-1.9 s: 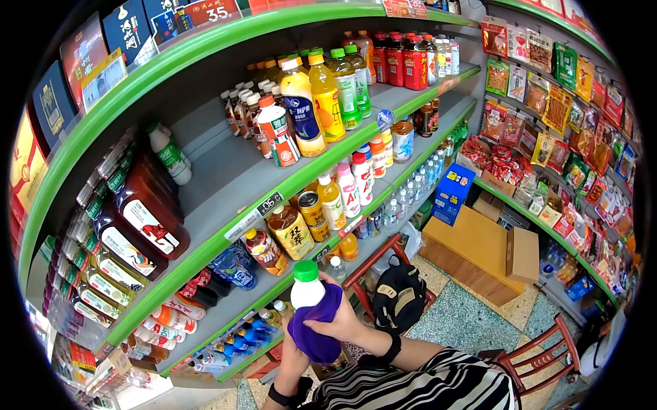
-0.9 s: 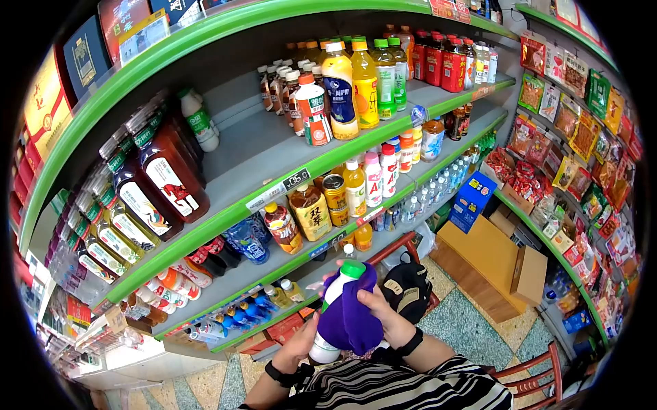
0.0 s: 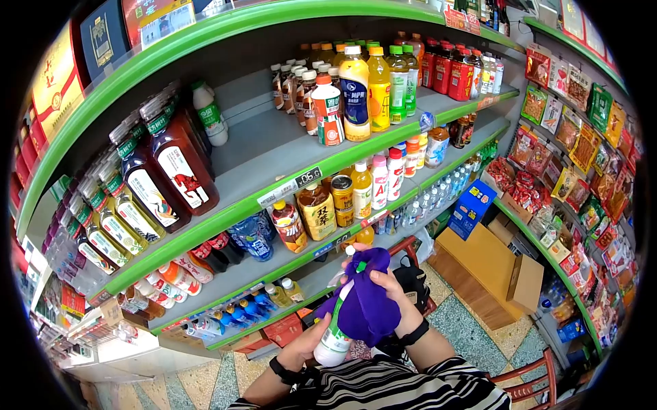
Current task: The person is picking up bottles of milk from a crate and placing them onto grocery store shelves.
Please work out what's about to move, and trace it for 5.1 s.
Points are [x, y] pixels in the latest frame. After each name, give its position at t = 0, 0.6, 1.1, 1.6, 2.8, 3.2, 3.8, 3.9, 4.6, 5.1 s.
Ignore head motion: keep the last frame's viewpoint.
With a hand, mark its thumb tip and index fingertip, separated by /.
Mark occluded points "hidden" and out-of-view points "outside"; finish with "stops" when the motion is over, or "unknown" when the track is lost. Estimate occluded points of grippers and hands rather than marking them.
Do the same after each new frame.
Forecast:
white milk bottle with green cap: [340, 320] [336, 278] [310, 300] [290, 295] [343, 299] [338, 303] [341, 319] [342, 319] [342, 312] [341, 326]
purple cloth: [366, 300] [337, 316] [327, 321] [351, 324] [369, 302] [363, 309] [371, 301] [372, 302] [368, 323] [371, 316]
left hand: [326, 314]/[352, 329] [321, 301]/[312, 286] [316, 290]/[307, 282] [258, 273]/[256, 271] [353, 326]/[348, 314] [346, 327]/[342, 313] [350, 336]/[352, 323] [352, 336]/[353, 323] [354, 331]/[350, 318] [351, 332]/[346, 320]
right hand: [372, 275]/[357, 248] [330, 304]/[335, 273] [316, 326]/[319, 283] [347, 305]/[327, 301] [354, 285]/[342, 275] [348, 288]/[341, 281] [370, 273]/[361, 277] [377, 270]/[364, 274] [346, 316]/[345, 301] [369, 289]/[365, 289]

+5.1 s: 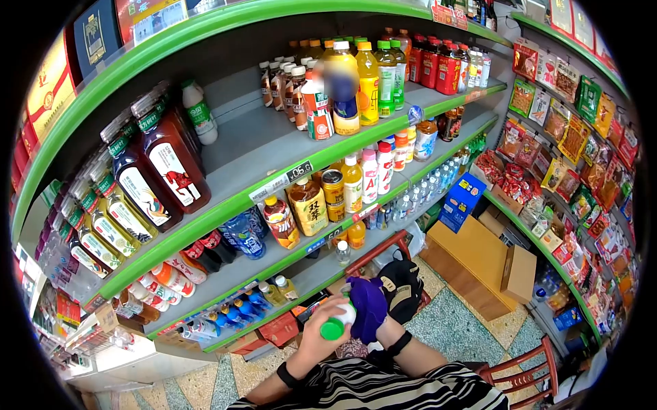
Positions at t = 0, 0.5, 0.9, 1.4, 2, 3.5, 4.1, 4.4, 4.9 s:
white milk bottle with green cap: [339, 319] [331, 295] [355, 279] [363, 271] [379, 290] [300, 323] [280, 380] [314, 394] [285, 400]
purple cloth: [368, 309] [351, 318] [366, 310] [384, 292] [398, 276] [343, 362] [303, 380] [274, 373] [266, 402]
left hand: [349, 325]/[343, 312] [336, 294]/[329, 279] [354, 292]/[351, 269] [368, 300]/[351, 271] [376, 297]/[365, 282] [320, 345]/[295, 326] [292, 393]/[281, 364] outside/[309, 381] outside/[282, 397]
right hand: [364, 282]/[360, 283] [349, 290]/[345, 276] [361, 282]/[359, 276] [370, 270]/[363, 269] [389, 233]/[379, 242] [319, 326]/[310, 307] [296, 339]/[290, 343] [272, 354]/[269, 357] outside/[275, 394]

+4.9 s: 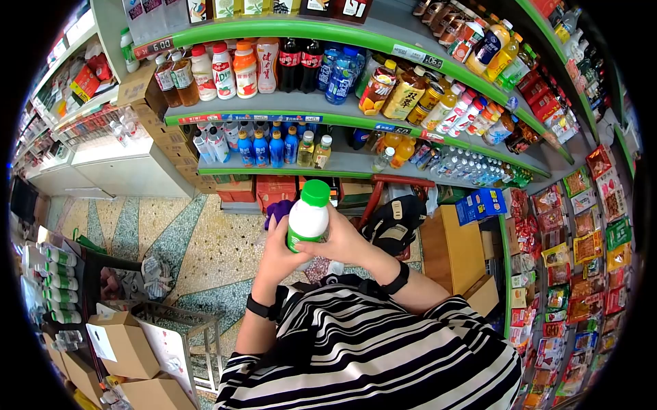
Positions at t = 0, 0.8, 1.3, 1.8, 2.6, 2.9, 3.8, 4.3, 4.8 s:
white milk bottle with green cap: [308, 217] [431, 8] outside outside outside outside hidden hidden hidden
purple cloth: [278, 214] [308, 244] [324, 188] [322, 180] [343, 125] [351, 124] [288, 169] [259, 206] [263, 249]
left hand: [315, 247]/[300, 217] [305, 228]/[306, 222] [324, 186]/[326, 183] [324, 175]/[324, 174] [346, 132]/[348, 128] [357, 131]/[357, 126] [284, 181]/[288, 151] [255, 216]/[244, 185] [239, 249]/[225, 237]
right hand: [303, 243]/[306, 203] outside/[443, 1] outside outside outside outside [410, 13]/[405, 14] [274, 228]/[266, 220] [272, 216]/[267, 219]

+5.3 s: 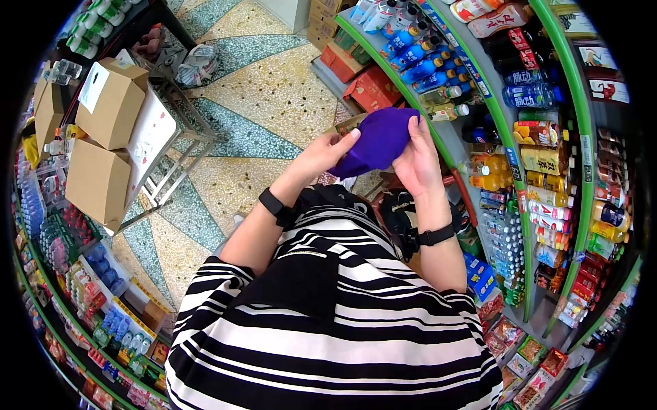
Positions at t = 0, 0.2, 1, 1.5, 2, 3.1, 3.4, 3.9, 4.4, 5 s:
purple cloth: [377, 140] [370, 135] [360, 142] [358, 123] [415, 152] [385, 135] [376, 123] [372, 115] [356, 126] [361, 158]
left hand: [356, 135]/[353, 149] [360, 141]/[356, 146] [337, 108]/[345, 108] [305, 69]/[310, 76] [313, 112]/[313, 116] [323, 88]/[322, 97] [315, 75]/[316, 76] [296, 76]/[296, 77] [287, 110]/[288, 108] [288, 164]/[290, 159]
right hand: [417, 117]/[405, 111] [410, 116]/[400, 112] [428, 135]/[425, 130] [439, 141]/[431, 136] [437, 119]/[431, 116] [460, 139]/[456, 139] [450, 129]/[445, 125] [447, 101]/[438, 100] [425, 102]/[418, 98] [415, 108]/[408, 111]

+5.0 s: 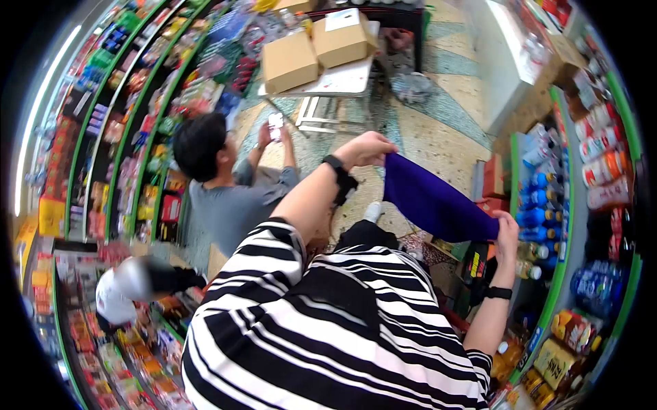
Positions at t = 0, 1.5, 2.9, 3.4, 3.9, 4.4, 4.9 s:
purple cloth: [433, 202] [488, 114] [455, 177] [463, 169] [476, 191] [435, 154] [446, 101]
left hand: [391, 150]/[395, 152] [397, 7]/[422, 25] [423, 141]/[431, 135] [430, 123]/[428, 122] [458, 146]/[458, 145] [446, 152]/[447, 149] [443, 96]/[445, 96]
right hand: [500, 215]/[494, 213] [587, 170]/[571, 158] [487, 215]/[492, 210] [508, 207]/[505, 210] [532, 217]/[516, 205] unknown

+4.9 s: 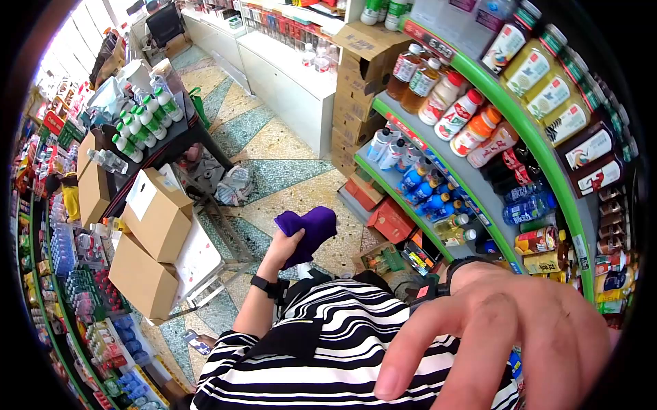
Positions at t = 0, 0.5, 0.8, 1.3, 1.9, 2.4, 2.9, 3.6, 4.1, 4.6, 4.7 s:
purple cloth: [309, 231] [279, 226] [289, 185] [310, 99] [288, 74] [270, 68] [295, 45] [329, 125] [383, 180] [382, 300] [389, 300]
white milk bottle with green cap: [374, 9] [374, 9] [374, 9] [374, 9] [384, 9] [384, 8] [337, 67] [362, 146] [382, 215] [416, 275] [424, 280]
left hand: [303, 230]/[302, 225] [282, 217]/[282, 215] [286, 178]/[286, 175] [309, 98]/[309, 99] [291, 71]/[291, 75] [272, 67]/[270, 65] [296, 52]/[308, 42] [325, 157]/[339, 137] [340, 215]/[374, 206] [404, 268]/[420, 278] [417, 272]/[432, 283]
right hand: [561, 371]/[513, 394] [448, 105]/[257, 118] [317, 112]/[309, 110] [326, 82]/[326, 81] [372, 6]/[387, 7] [362, 1]/[382, 0] [318, 62]/[338, 59] [333, 149]/[364, 144] [392, 234]/[394, 221] [379, 298]/[386, 288] [388, 298]/[387, 291]

